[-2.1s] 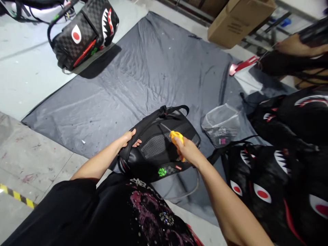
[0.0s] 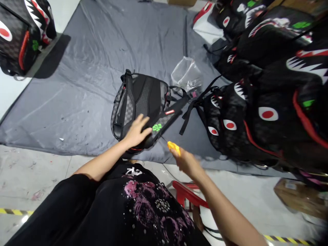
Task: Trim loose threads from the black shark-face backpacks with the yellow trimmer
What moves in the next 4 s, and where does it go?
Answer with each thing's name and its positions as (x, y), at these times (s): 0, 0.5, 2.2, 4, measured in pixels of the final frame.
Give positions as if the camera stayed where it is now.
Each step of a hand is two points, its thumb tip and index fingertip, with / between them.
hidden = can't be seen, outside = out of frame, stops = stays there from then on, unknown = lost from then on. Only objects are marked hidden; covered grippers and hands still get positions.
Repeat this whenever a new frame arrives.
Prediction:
black shark-face backpack: (141, 111) (141, 111) (145, 110) (164, 110)
yellow thread trimmer: (173, 148) (153, 146) hidden (165, 159)
left hand: (147, 128)/(144, 121) (122, 119)/(131, 124) (127, 121)/(140, 127) (158, 156)/(160, 156)
right hand: (170, 148)/(173, 151) (151, 151)/(155, 150) unknown

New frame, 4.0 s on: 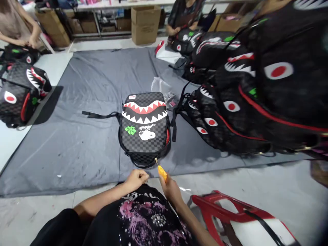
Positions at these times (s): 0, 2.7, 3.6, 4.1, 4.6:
black shark-face backpack: (145, 126) (136, 138) (139, 136) (141, 136) (137, 137)
yellow thread trimmer: (162, 172) hidden (152, 158) (152, 161) (158, 164)
left hand: (149, 171)/(153, 171) (137, 122)/(135, 128) (143, 121)/(139, 126) (148, 120)/(141, 125) (150, 126)/(145, 128)
right hand: (161, 177)/(162, 176) (157, 142)/(160, 143) (158, 156)/(150, 163) (153, 156)/(152, 165) (157, 162)/(159, 169)

